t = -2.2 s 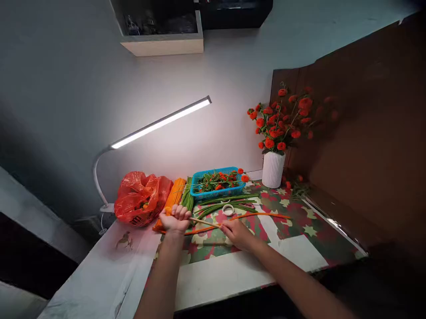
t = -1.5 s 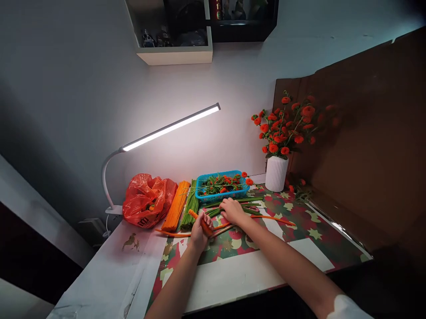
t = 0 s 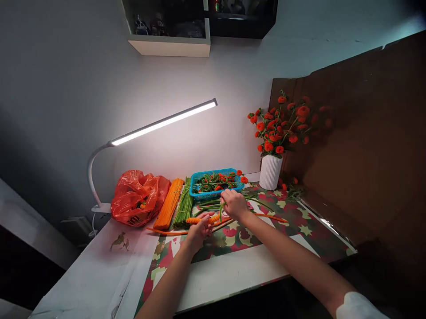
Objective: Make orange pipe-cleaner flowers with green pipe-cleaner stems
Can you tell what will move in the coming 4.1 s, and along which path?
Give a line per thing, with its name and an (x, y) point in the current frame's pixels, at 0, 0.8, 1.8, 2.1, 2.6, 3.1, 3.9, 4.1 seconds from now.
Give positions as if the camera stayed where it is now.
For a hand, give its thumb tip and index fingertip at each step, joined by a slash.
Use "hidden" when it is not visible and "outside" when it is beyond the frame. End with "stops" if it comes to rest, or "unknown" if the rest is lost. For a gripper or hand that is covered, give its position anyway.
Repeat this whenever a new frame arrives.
coiled orange pipe cleaner: (202, 220) (204, 236) (203, 219) (202, 218) (186, 216) (185, 216) (192, 233) (196, 243)
green pipe cleaner: (248, 198) (237, 213) (217, 220) (215, 222) (215, 215) (225, 208) (234, 206) (238, 211)
left hand: (210, 216)/(213, 213) (208, 214)/(210, 224) (218, 221)/(209, 229) (215, 220)/(207, 230) (200, 216)/(190, 225) (194, 214)/(184, 225) (208, 216)/(207, 227) (204, 213)/(208, 220)
right hand: (221, 198)/(222, 198) (217, 214)/(219, 213) (227, 220)/(224, 222) (227, 225)/(218, 225) (240, 214)/(231, 214) (258, 207)/(255, 210) (270, 188)/(271, 189) (276, 180)/(275, 181)

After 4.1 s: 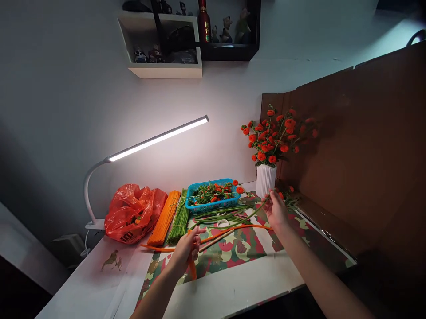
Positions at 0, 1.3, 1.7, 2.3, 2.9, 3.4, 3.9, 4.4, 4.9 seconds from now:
coiled orange pipe cleaner: (191, 259) (201, 232) (201, 234) (195, 231) (201, 223) stops
green pipe cleaner: (234, 222) (252, 240) (252, 242) (250, 243) (251, 244) (251, 243) (251, 241) (251, 238) (251, 234)
left hand: (199, 226)/(203, 233) (195, 225)/(193, 222) (197, 223)/(195, 218) (188, 224)/(192, 222) (209, 222)/(208, 221) (217, 227)/(213, 223) (219, 228)/(215, 225) (214, 225)/(211, 223) (214, 225)/(211, 223)
right hand: (270, 190)/(269, 190) (219, 237)/(213, 235) (216, 240)/(210, 237) (215, 242)/(210, 240) (220, 234)/(215, 233) (221, 232)/(217, 230) (222, 231)/(219, 234) stops

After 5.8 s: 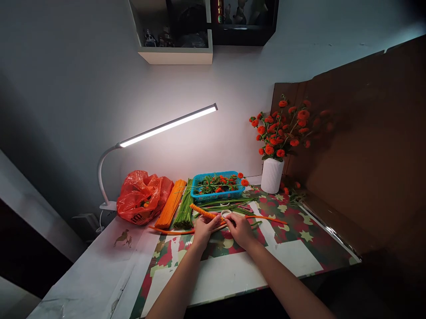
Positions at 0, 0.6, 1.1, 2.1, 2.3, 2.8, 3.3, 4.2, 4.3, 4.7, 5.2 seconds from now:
coiled orange pipe cleaner: (206, 214) (203, 212) (199, 212) (203, 212) (206, 213) (208, 212) (211, 213) (226, 228) (227, 222) (228, 219) (229, 229)
green pipe cleaner: (253, 225) (252, 225) (227, 219) (225, 219) (245, 217) (233, 217) (238, 210) (227, 208) (230, 206) (236, 203) (232, 204)
left hand: (221, 216)/(218, 214) (218, 214)/(215, 213) (215, 212)/(212, 211) (216, 213)/(214, 213) (220, 216)/(218, 214) (201, 206)/(197, 207) (200, 206)/(196, 204) (224, 224)/(228, 218) (226, 221)/(225, 213) (225, 217)/(224, 209) (232, 227)/(234, 223)
right hand: (227, 219)/(224, 222) (227, 219)/(224, 222) (227, 219)/(224, 220) (228, 219)/(224, 223) (226, 220)/(223, 224) (228, 217)/(229, 219) (237, 209)/(238, 209) (230, 214)/(226, 213) (232, 211)/(229, 212) (232, 209)/(231, 210) (234, 211)/(230, 203)

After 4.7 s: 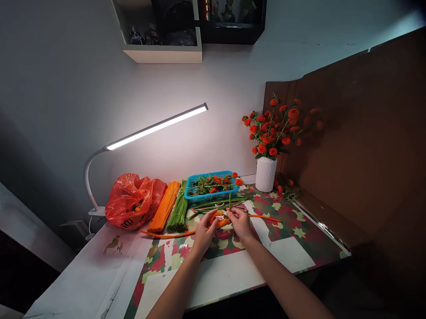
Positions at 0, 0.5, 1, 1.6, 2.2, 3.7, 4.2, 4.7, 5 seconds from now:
coiled orange pipe cleaner: (222, 220) (223, 230) (216, 225) (214, 225) (215, 225) (221, 229) (222, 229) (222, 229) (219, 226)
green pipe cleaner: (230, 203) (226, 205) (223, 216) (220, 216) (222, 216) (225, 217) stops
left hand: (219, 218)/(219, 210) (226, 227)/(229, 224) (216, 217)/(216, 214) (212, 214)/(212, 213) (213, 215)/(214, 212) (216, 219)/(219, 216) (218, 221)/(221, 218) (219, 220)/(220, 213) (217, 217)/(217, 213)
right hand: (227, 210)/(225, 211) (228, 212)/(224, 203) (227, 217)/(222, 216) (229, 220)/(223, 219) (229, 218)/(222, 217) (232, 218)/(226, 218) (232, 219)/(225, 219) (231, 217)/(223, 216) (231, 215)/(225, 215)

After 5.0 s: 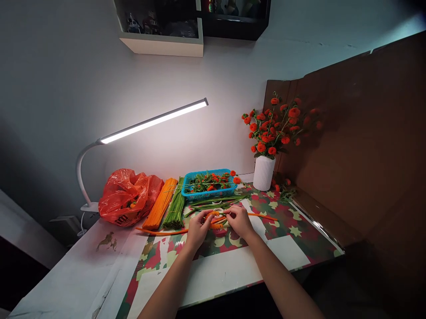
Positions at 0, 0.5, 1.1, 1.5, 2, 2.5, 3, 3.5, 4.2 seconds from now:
coiled orange pipe cleaner: (216, 224) (217, 225) (214, 220) (218, 219) (218, 220) (219, 219) (220, 220) (215, 215) (219, 218)
green pipe cleaner: (222, 214) (223, 214) (225, 207) (227, 206) (227, 206) (230, 205) (230, 205) (226, 201) (228, 198)

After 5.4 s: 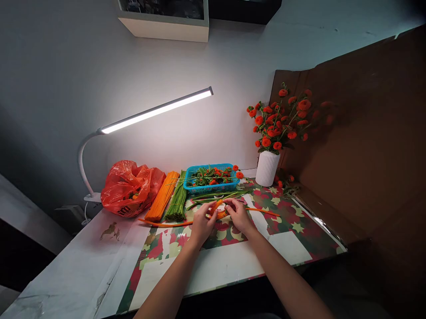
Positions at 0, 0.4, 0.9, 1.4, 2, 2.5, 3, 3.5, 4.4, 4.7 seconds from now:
coiled orange pipe cleaner: (219, 211) (219, 214) (220, 216) (221, 209) (221, 210) (221, 206) (214, 213) (217, 215) (211, 211) (209, 211)
green pipe cleaner: (230, 196) (230, 201) (231, 201) (234, 198) (232, 201) (230, 206) (226, 227) (229, 227) (214, 221) (218, 220)
left hand: (216, 210)/(219, 202) (216, 211)/(222, 206) (218, 214)/(224, 208) (221, 211)/(218, 200) (218, 211)/(220, 205) (219, 210)/(216, 202) (210, 204)/(214, 202) (215, 207)/(216, 206) (205, 202)/(206, 199) (218, 211)/(218, 207)
right hand: (227, 206)/(222, 202) (227, 208)/(222, 207) (228, 209)/(221, 209) (231, 203)/(226, 202) (230, 205)/(225, 205) (228, 203)/(229, 202) (234, 199)/(233, 201) (219, 211)/(220, 214) (219, 212)/(219, 216) (219, 212)/(221, 218)

